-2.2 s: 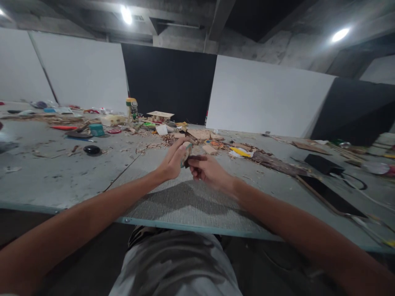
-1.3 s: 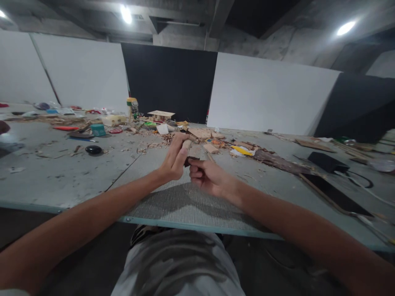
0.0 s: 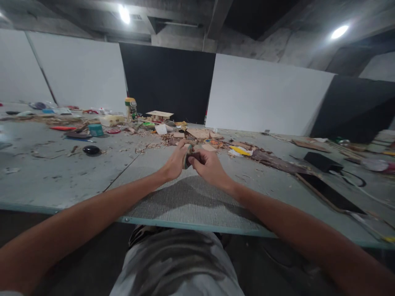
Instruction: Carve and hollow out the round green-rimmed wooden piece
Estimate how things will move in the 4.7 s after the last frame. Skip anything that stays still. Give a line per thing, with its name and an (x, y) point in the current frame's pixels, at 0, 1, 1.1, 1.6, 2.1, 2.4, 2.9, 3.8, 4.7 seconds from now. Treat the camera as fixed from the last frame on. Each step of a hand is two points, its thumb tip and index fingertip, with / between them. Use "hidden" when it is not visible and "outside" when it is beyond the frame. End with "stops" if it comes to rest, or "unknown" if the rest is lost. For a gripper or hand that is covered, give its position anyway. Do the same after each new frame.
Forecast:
small dark carving tool: (194, 156) (192, 158) (192, 159) (193, 165) (189, 164) (189, 164) (195, 155) (195, 155) (193, 159)
right hand: (190, 160)/(192, 166) (189, 162)/(191, 165) (188, 163)/(193, 166) (190, 166)/(190, 169) (195, 167)/(190, 172) (195, 168)/(190, 173) (193, 160)/(193, 160) (197, 157)/(195, 154) (191, 162)/(194, 162)

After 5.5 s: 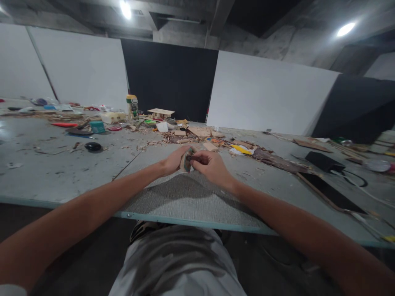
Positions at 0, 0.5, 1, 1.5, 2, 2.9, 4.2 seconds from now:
left hand: (193, 147)/(194, 158) (190, 143)/(193, 151) (192, 144)/(195, 150) (190, 143)/(193, 150) (190, 143)/(194, 152) (194, 145)/(195, 151) (194, 147)/(199, 154)
right hand: (191, 162)/(191, 163) (188, 162)/(193, 167) (188, 161)/(194, 168) (190, 160)/(196, 172) (190, 161)/(198, 172) (189, 163)/(195, 172) (191, 166)/(191, 169)

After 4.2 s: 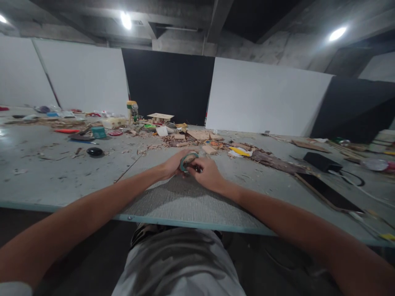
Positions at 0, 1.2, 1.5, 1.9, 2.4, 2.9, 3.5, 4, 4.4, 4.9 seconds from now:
round green-rimmed wooden piece: (188, 162) (187, 160) (187, 160) (187, 160) (187, 164) (187, 164) (186, 158) (187, 158) (187, 159) (184, 153)
small dark carving tool: (193, 166) (196, 164) (196, 165) (196, 168) (195, 171) (198, 165) (200, 160) (199, 160) (199, 154) (196, 165)
left hand: (192, 150)/(197, 156) (188, 146)/(193, 164) (191, 151)/(191, 165) (193, 154)/(193, 165) (187, 153)/(190, 172) (191, 156)/(195, 168) (188, 147)/(193, 159) (189, 148)/(196, 154) (187, 145)/(194, 150) (184, 144)/(190, 147)
right hand: (190, 169)/(190, 172) (192, 167)/(195, 174) (192, 167)/(194, 174) (193, 168)/(191, 174) (194, 171)/(192, 175) (197, 165)/(198, 171) (196, 162)/(202, 169) (196, 161)/(202, 168) (196, 160)/(199, 167) (194, 162)/(193, 168)

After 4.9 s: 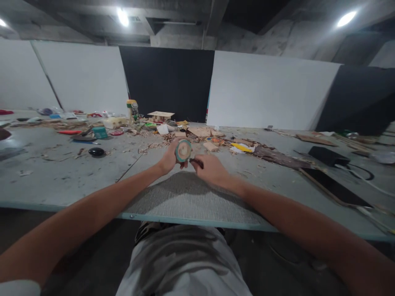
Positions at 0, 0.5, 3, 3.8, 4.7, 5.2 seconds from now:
round green-rimmed wooden piece: (183, 150) (187, 155) (182, 150) (191, 158) (190, 163) (190, 164)
small dark carving tool: (196, 162) (198, 155) hidden (197, 145) (198, 158) (198, 157)
left hand: (184, 141)/(190, 144) (186, 141)/(193, 144) (180, 137)/(190, 149) (189, 140)/(201, 158) (190, 153)/(193, 170) (194, 157)/(194, 169)

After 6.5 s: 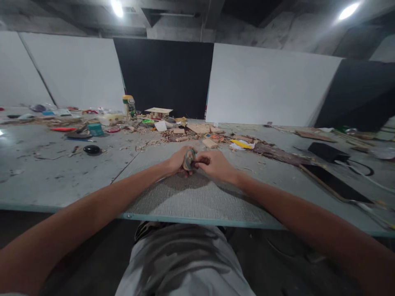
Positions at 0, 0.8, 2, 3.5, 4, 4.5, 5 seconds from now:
round green-rimmed wooden piece: (189, 160) (188, 160) (189, 160) (188, 162) (190, 163) (196, 168) (198, 168)
small dark carving tool: (199, 162) (199, 163) (201, 163) (200, 164) (198, 152) (198, 160) (199, 162)
left hand: (192, 150)/(197, 162) (190, 149)/(196, 161) (191, 149)/(197, 160) (194, 150)/(197, 158) (193, 148)/(197, 162) (202, 180)/(201, 163) (204, 183)/(201, 171)
right hand: (196, 165)/(194, 168) (196, 165)/(192, 169) (198, 165)/(192, 168) (195, 164)/(195, 166) (198, 157)/(195, 158) (200, 162)/(195, 164) (204, 164)/(201, 167)

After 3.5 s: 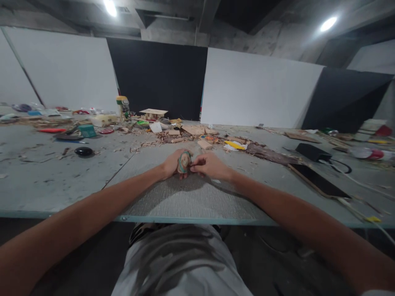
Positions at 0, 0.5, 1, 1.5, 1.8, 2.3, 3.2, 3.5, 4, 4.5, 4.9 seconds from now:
round green-rimmed wooden piece: (184, 163) (185, 164) (192, 169) (193, 169) (193, 168) (195, 171) (193, 169) (193, 169) (193, 168) (195, 169) (195, 171)
small dark carving tool: (195, 164) (194, 153) (194, 160) (194, 163) stops
left hand: (189, 151)/(192, 159) (188, 150)/(193, 163) (197, 180)/(197, 164) (200, 183)/(196, 172) (198, 181)/(197, 171) (196, 180)/(194, 173) (199, 180)/(200, 164) (199, 181)/(201, 163) (198, 181)/(200, 158) (199, 182)/(199, 157) (201, 183)/(201, 160)
right hand: (190, 165)/(190, 167) (193, 157)/(191, 159) (195, 163)/(190, 165) (200, 165)/(196, 168) (200, 165)/(199, 170) (203, 166)/(204, 170) (198, 165)/(198, 170) (198, 164)/(197, 169) (198, 165)/(197, 170) stops

